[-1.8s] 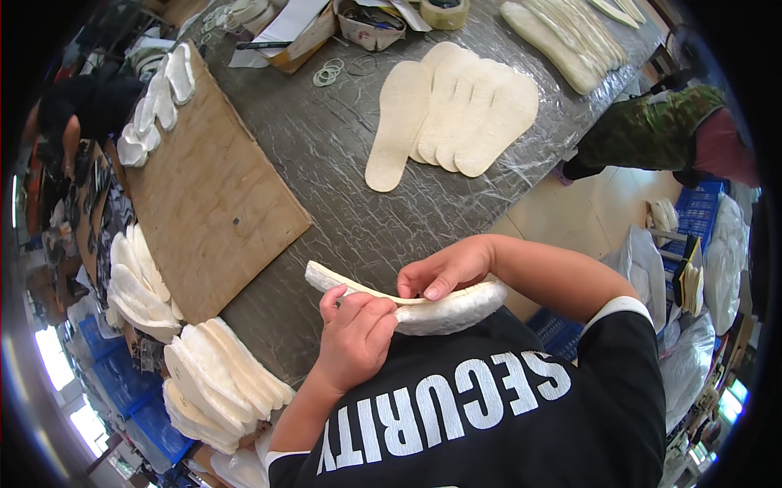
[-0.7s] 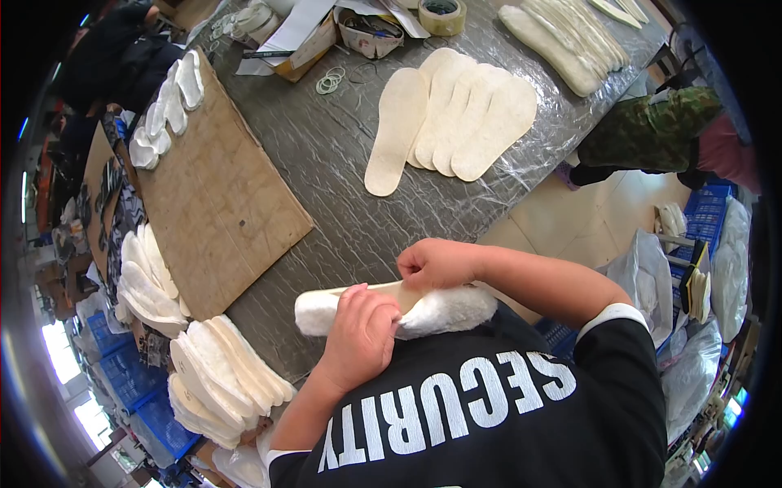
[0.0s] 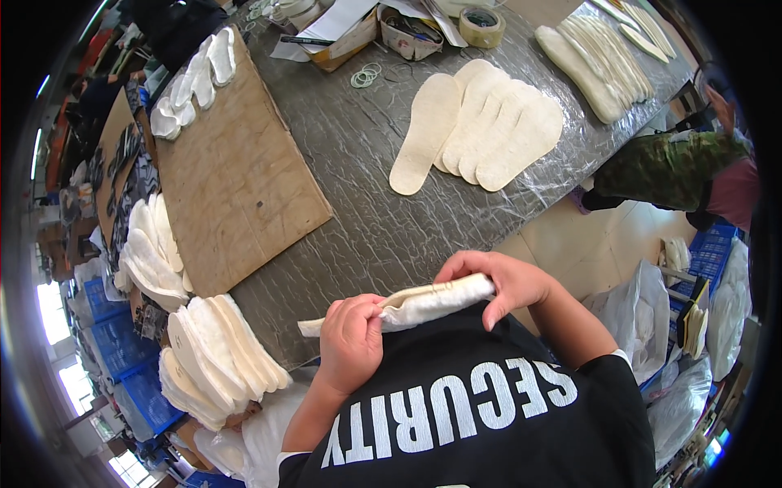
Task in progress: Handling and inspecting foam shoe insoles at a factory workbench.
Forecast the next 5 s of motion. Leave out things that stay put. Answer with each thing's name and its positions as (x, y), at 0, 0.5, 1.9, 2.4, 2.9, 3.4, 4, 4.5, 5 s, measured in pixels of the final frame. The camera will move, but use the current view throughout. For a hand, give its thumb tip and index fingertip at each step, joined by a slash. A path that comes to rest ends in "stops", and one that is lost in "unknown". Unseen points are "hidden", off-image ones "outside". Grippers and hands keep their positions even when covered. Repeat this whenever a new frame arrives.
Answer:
white fleece-lined foam insole: (398, 310) (343, 262) (384, 257) (409, 294) (412, 330) (410, 339) (408, 320) (417, 324) (418, 329)
left hand: (377, 313)/(376, 310) (337, 258)/(353, 255) (360, 244)/(363, 250) (379, 299)/(370, 290) (384, 335)/(390, 334) (387, 333)/(389, 336) (371, 326)/(365, 318) (386, 329)/(379, 325) (399, 336)/(400, 331)
right hand: (487, 329)/(438, 278) (381, 286)/(362, 212) (386, 248)/(364, 233) (399, 276)/(384, 280) (403, 306)/(390, 316) (403, 328)/(394, 335) (468, 314)/(412, 306) (435, 321)/(413, 313) (419, 322)/(410, 324)

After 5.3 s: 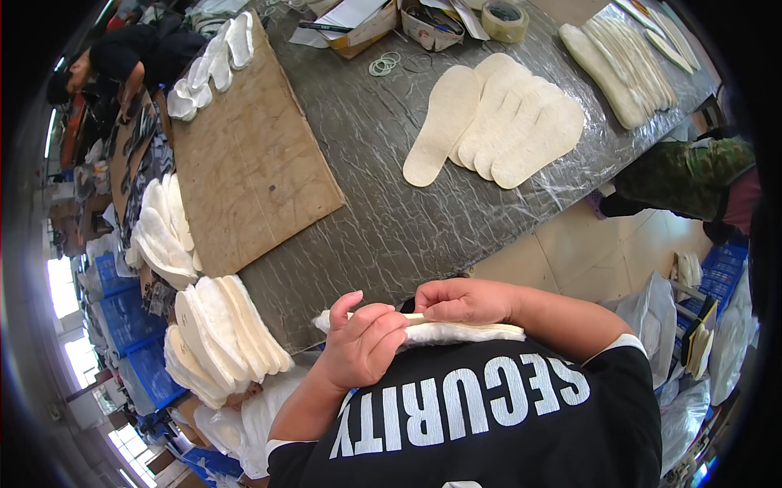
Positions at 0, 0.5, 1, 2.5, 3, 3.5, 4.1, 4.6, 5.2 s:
white fleece-lined foam insole: (419, 331) (416, 336) (419, 330) (413, 334) (409, 327) (410, 325) (405, 324) (405, 322) (401, 314)
left hand: (399, 337)/(399, 333) (398, 334)/(392, 335) (424, 343)/(415, 318) (403, 339)/(405, 336) (421, 346)/(404, 334) (410, 342)/(412, 343) (405, 344)/(407, 338) (414, 340)/(406, 334) (400, 338)/(403, 337)
right hand: (424, 319)/(421, 324) (419, 328)/(422, 333) (414, 309)/(415, 325) (421, 328)/(409, 329) (415, 310)/(404, 322) (412, 322)/(402, 321) (409, 315)/(397, 321) (409, 319)/(400, 318) (415, 328)/(417, 322)

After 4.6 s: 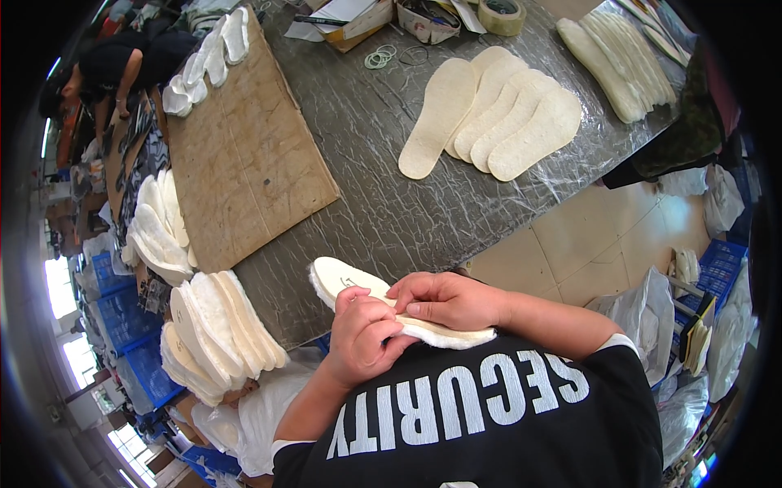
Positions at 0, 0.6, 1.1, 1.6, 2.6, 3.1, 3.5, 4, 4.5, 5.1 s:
white fleece-lined foam insole: (401, 316) (397, 307) (395, 304) (393, 300) (392, 306) (369, 257) (385, 267) (391, 250) (385, 250) (395, 254)
left hand: (411, 334)/(402, 327) (396, 332)/(399, 331) (399, 339)/(404, 336) (399, 334)/(404, 331) (407, 333)/(406, 324) (324, 252)/(336, 235) (352, 272)/(331, 249) (361, 268)/(353, 249) (398, 267)/(391, 250) (405, 270)/(403, 253)
right hand: (405, 312)/(396, 312) (411, 321)/(413, 316) (414, 316)/(429, 318) (414, 315)/(430, 316) (410, 298)/(417, 312) (414, 297)/(390, 257) (425, 276)/(398, 258) (440, 265)/(423, 239) (431, 266)/(419, 245) (417, 258)/(420, 262)

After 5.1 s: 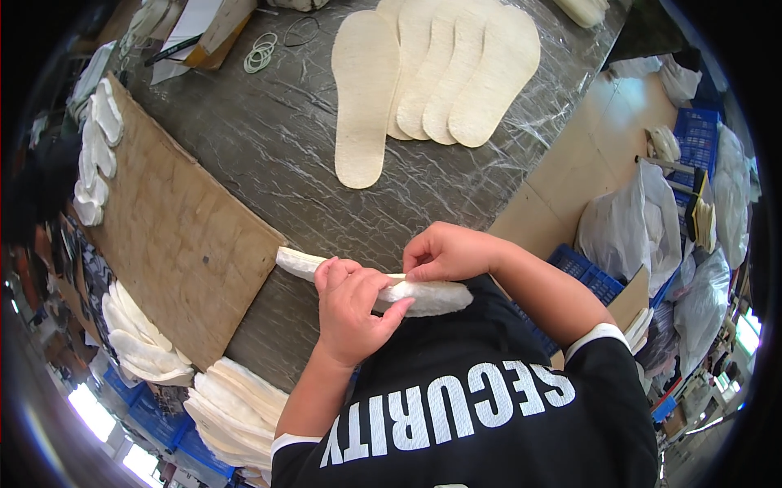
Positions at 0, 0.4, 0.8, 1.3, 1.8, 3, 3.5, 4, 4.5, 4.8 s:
white fleece-lined foam insole: (381, 288) (386, 296) (384, 288) (383, 304) (385, 299) (386, 301) (396, 301) (397, 306) (397, 296) (401, 299)
left hand: (400, 302)/(390, 288) (393, 308)/(390, 303) (387, 306)/(392, 301) (396, 315)/(396, 307) (405, 316)/(394, 303) (401, 313)/(400, 312) (415, 311)/(410, 307) (412, 313)/(405, 310) (417, 315)/(414, 310) (423, 317)/(396, 300)
right hand: (408, 282)/(412, 281) (401, 279)/(401, 279) (402, 278)/(399, 273) (448, 309)/(404, 290) (427, 290)/(413, 297) (446, 298)/(400, 278) (468, 313)/(414, 287) (472, 316)/(415, 295) (461, 315)/(429, 287) (472, 302)/(438, 285)

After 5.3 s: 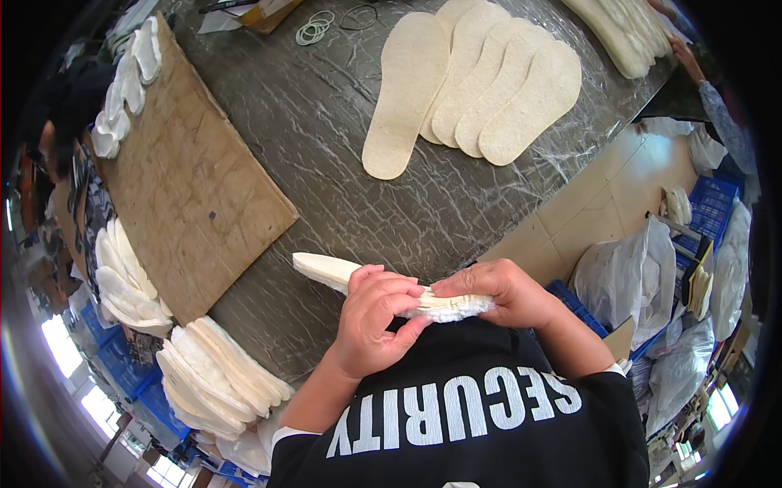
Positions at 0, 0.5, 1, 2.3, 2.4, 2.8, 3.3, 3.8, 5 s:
white fleece-lined foam insole: (396, 293) (395, 295) (390, 295) (400, 275) stops
left hand: (428, 321)/(417, 304) (417, 313)/(409, 311) (420, 315)/(405, 312) (399, 284)/(391, 285) (399, 284)/(391, 284) (401, 284)/(393, 283) (375, 287)/(365, 285) (368, 281)/(367, 262) (367, 281)/(364, 278)
right hand: (469, 312)/(436, 292) (467, 315)/(434, 295) (467, 316)/(433, 300) (420, 291)/(415, 269) (421, 290)/(416, 271) (425, 287)/(419, 274) (431, 279)/(423, 265) (431, 276)/(420, 263) (400, 276)/(400, 263)

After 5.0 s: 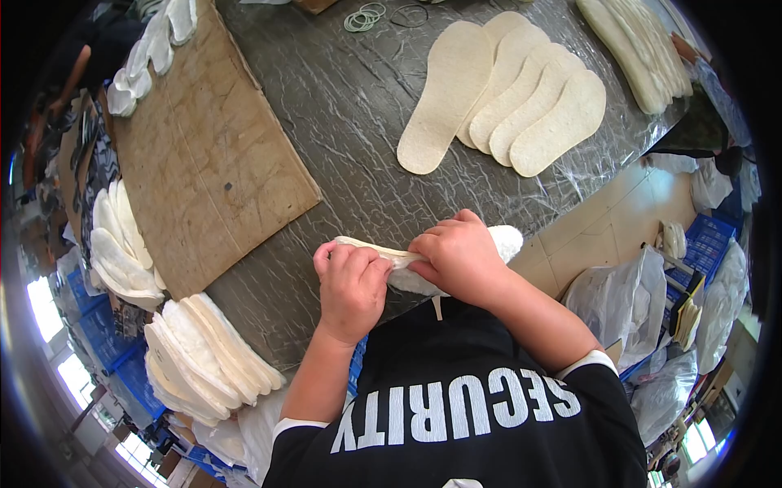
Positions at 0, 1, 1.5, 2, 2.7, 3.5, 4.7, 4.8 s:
white fleece-lined foam insole: (422, 265) (411, 270) (411, 273) (414, 275) (415, 283) stops
right hand: (419, 271)/(421, 258) (409, 267)/(414, 260) (409, 273)/(416, 266) (414, 275)/(415, 263) (414, 291)/(416, 277) (418, 290)/(418, 277) (416, 292)/(411, 280) (417, 292)/(411, 279)

